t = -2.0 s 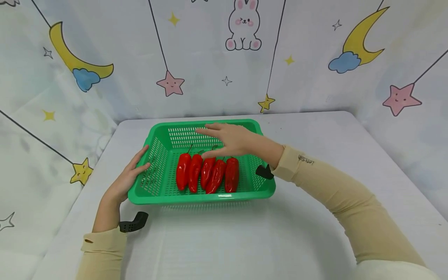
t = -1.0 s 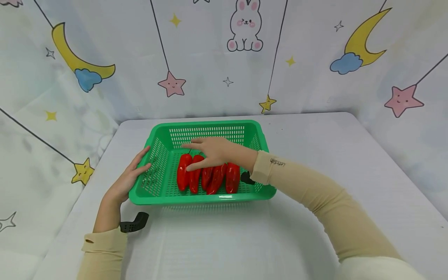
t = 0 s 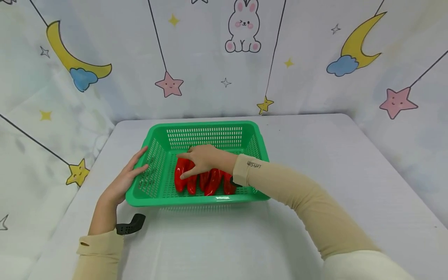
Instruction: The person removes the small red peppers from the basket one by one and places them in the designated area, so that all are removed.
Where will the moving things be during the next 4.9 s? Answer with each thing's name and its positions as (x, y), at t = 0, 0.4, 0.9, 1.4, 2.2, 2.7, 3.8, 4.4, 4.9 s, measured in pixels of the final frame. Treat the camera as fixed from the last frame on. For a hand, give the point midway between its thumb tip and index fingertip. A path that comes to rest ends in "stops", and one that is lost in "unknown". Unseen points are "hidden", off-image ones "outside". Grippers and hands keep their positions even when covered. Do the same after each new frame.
small red pepper: (180, 174) (180, 174) (180, 174) (180, 174) (176, 174) (177, 173) (177, 166) (183, 160) (195, 160)
right hand: (180, 167) (179, 170) (171, 174) (170, 175) (167, 175) (169, 177) (168, 169) (172, 163) (182, 161)

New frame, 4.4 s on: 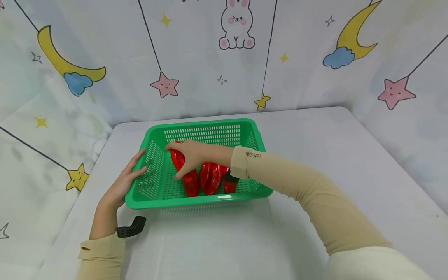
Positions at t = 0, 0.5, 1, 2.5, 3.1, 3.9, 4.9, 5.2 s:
small red pepper: (178, 161) (190, 160) (203, 157) (250, 140) (266, 140) (281, 141) (284, 149) (283, 153)
right hand: (170, 164) (179, 162) (192, 158) (242, 140) (258, 138) (274, 139) (278, 148) (278, 152)

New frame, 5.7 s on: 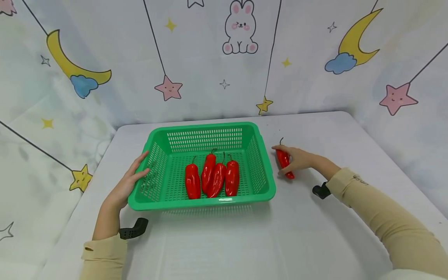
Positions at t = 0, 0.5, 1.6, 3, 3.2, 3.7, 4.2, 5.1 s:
right hand: (277, 161) (277, 162) (282, 155) (274, 125) (272, 123) (258, 122) (240, 122) (210, 134)

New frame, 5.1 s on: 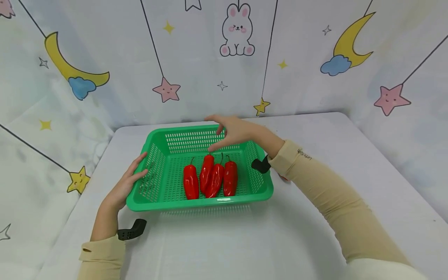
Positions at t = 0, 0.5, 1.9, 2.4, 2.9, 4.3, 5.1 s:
small red pepper: (191, 182) (191, 182) (191, 182) (187, 184) (186, 181) (192, 163) (221, 146)
right hand: (207, 135) (195, 147) (184, 179) (178, 187) (180, 187) (183, 169) (211, 149)

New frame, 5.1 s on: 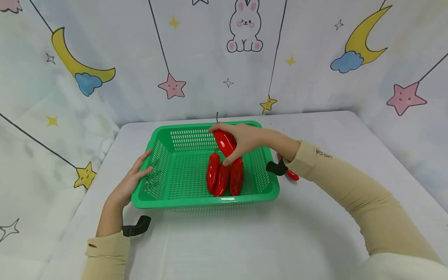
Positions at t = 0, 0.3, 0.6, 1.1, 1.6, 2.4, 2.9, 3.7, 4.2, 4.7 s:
small red pepper: (227, 145) (237, 141) (248, 138) (262, 134) (278, 134) (292, 137) (298, 139) (300, 149) (302, 154) (300, 160)
right hand: (217, 148) (228, 144) (239, 140) (254, 137) (269, 137) (284, 137) (290, 139) (294, 149) (297, 156) (295, 162)

